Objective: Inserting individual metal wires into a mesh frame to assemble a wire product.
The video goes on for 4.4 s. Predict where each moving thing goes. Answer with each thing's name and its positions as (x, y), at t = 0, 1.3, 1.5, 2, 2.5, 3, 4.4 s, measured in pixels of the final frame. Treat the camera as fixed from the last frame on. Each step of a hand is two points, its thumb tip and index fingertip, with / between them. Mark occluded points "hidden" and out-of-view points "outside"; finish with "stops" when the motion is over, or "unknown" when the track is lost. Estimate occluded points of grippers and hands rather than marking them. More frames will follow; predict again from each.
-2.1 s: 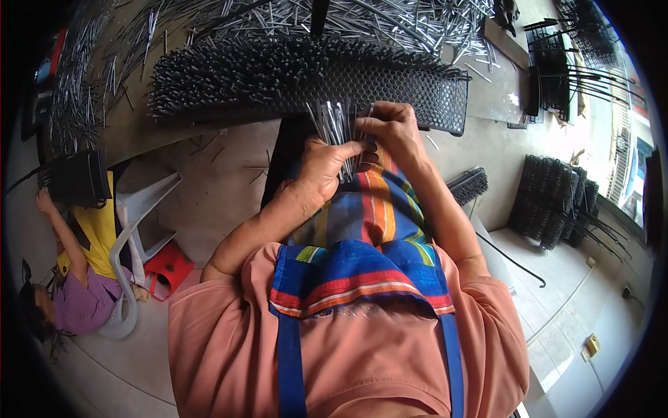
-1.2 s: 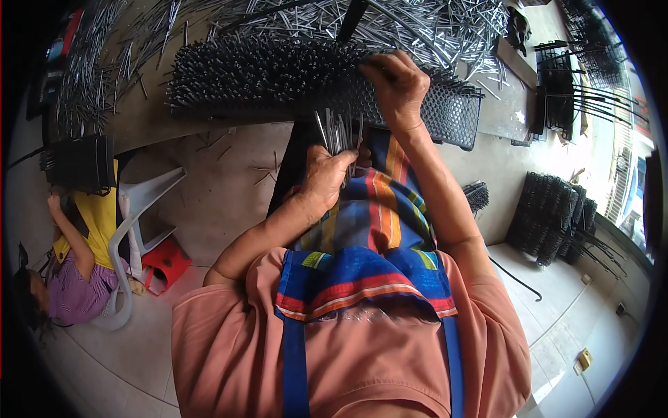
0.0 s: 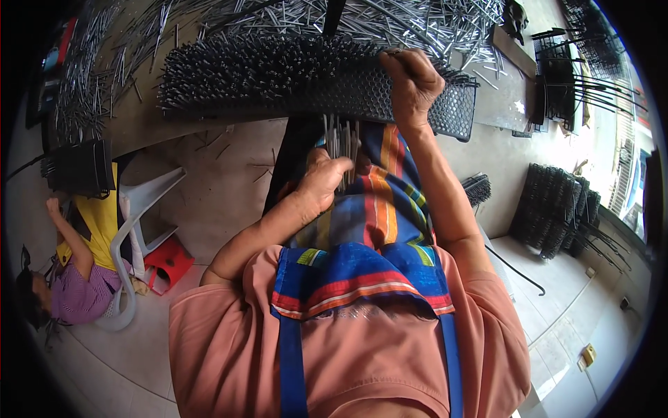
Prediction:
bundle of thin silver metal wires: (340, 144) (338, 136) (343, 137) (342, 137) (345, 133) (343, 137) (359, 134)
left hand: (352, 157)/(357, 143) (359, 141)/(362, 130) (359, 148)/(363, 136) (362, 145)/(364, 135) (366, 142)/(368, 132) (367, 146)/(371, 134) (379, 145)/(382, 136)
right hand: (385, 58)/(390, 59) (406, 73)/(407, 73) (404, 61)/(408, 59) (393, 56)/(397, 53) (385, 64)/(387, 58) (379, 118)/(381, 121) (412, 68)/(416, 66)

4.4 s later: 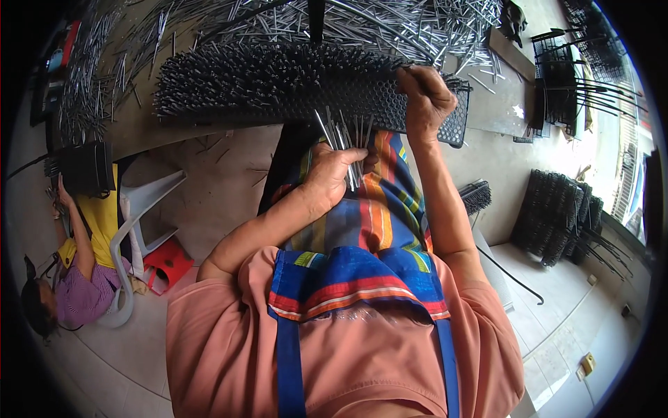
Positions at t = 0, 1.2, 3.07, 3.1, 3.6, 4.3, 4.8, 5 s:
bundle of thin silver metal wires: (347, 140) (345, 146) (350, 156) (348, 152) (337, 138) (320, 144) (318, 139) (317, 139)
left hand: (367, 152)/(370, 142) (362, 155)/(366, 144) (358, 173)/(367, 170) (358, 170)/(366, 166) (355, 150)/(358, 140) (334, 154)/(340, 145) (335, 148)/(339, 137) (334, 147)/(338, 137)
right hand: (400, 72)/(404, 71) (417, 74)/(421, 73) (414, 77)/(419, 75) (411, 78)/(416, 75) (395, 90)/(398, 85) (370, 75)/(374, 72) (345, 73)/(347, 65) (338, 71)/(342, 66)

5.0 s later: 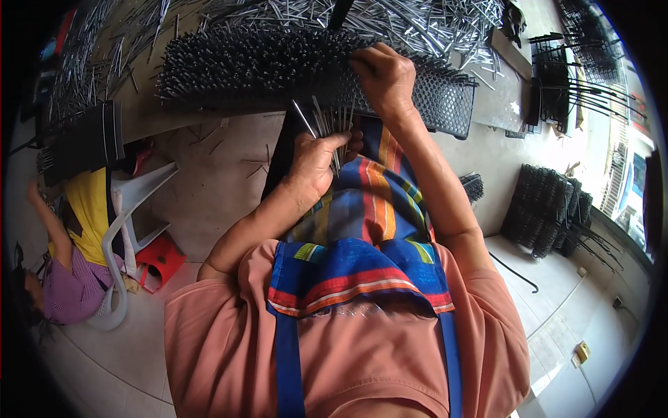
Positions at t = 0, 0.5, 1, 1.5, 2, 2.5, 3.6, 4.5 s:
bundle of thin silver metal wires: (330, 125) (331, 121) (344, 136) (345, 128) (346, 122) (345, 122) (354, 126) (356, 124)
left hand: (348, 135)/(351, 125) (354, 131)/(358, 122) (359, 151)/(366, 139) (362, 138)/(365, 126) (362, 132)/(363, 121) (363, 131)/(365, 119) (369, 138)/(374, 126) (371, 128)/(377, 120)
right hand: (355, 59)/(360, 54) (375, 93)/(376, 95) (389, 59)/(393, 56) (384, 56)/(388, 52) (370, 61)/(373, 53) (375, 84)/(376, 82) (392, 67)/(397, 63) (389, 106)/(388, 107)

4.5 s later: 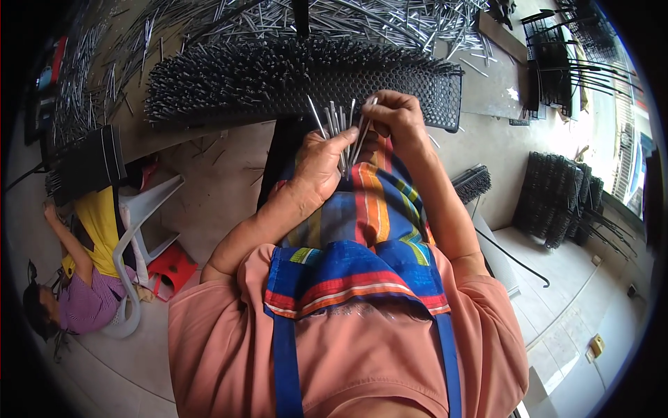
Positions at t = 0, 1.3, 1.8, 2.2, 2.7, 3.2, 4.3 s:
bundle of thin silver metal wires: (337, 127) (347, 131) (350, 133) (343, 146) (343, 136) (342, 129) (313, 132)
left hand: (352, 130)/(358, 122) (356, 137)/(360, 130) (362, 137)/(370, 130) (351, 153)/(360, 145) (351, 147)/(356, 136) (352, 139)/(358, 129) (323, 142)/(328, 132)
right hand: (368, 106)/(368, 107) (382, 65)/(384, 58) (367, 120)/(373, 125) (413, 67)/(415, 65) (397, 75)/(398, 69) (389, 87)/(390, 81) (329, 64)/(331, 58)

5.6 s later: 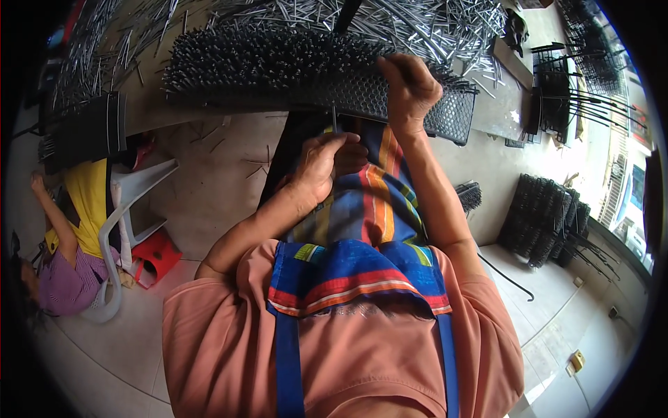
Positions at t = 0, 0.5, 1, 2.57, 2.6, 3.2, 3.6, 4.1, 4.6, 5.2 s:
bundle of thin silver metal wires: (335, 125) (334, 123) (357, 112) hidden hidden hidden hidden hidden hidden hidden
left hand: (345, 135)/(356, 140) (343, 134)/(356, 137) (366, 126)/(376, 129) (286, 40)/outside (282, 40)/(315, 4) (275, 17)/outside outside outside outside outside
right hand: (385, 62)/(391, 61) (374, 64)/(379, 62) (367, 83)/(371, 78) (376, 120)/(379, 107) (376, 121)/(379, 108) (374, 119)/(378, 106) (372, 121)/(376, 107) (416, 54)/(424, 44) outside outside

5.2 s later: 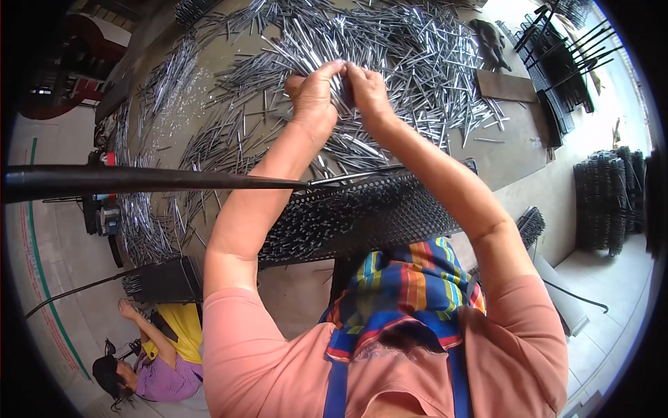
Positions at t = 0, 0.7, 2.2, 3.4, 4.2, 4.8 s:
thick bundle of silver metal wires: (318, 65) (213, 216) (378, 309) (357, 285) (360, 283) (368, 282)
left hand: (342, 61)/(332, 57) (238, 115)/(235, 117) (399, 283)/(398, 269) (387, 266)/(386, 259) (390, 261)/(388, 255) (394, 265)/(393, 256)
right hand: (352, 58)/(340, 73) (418, 92)/(426, 78) (402, 259)/(400, 258) (387, 208)/(386, 204) (405, 216)/(406, 214) (396, 197)/(397, 191)

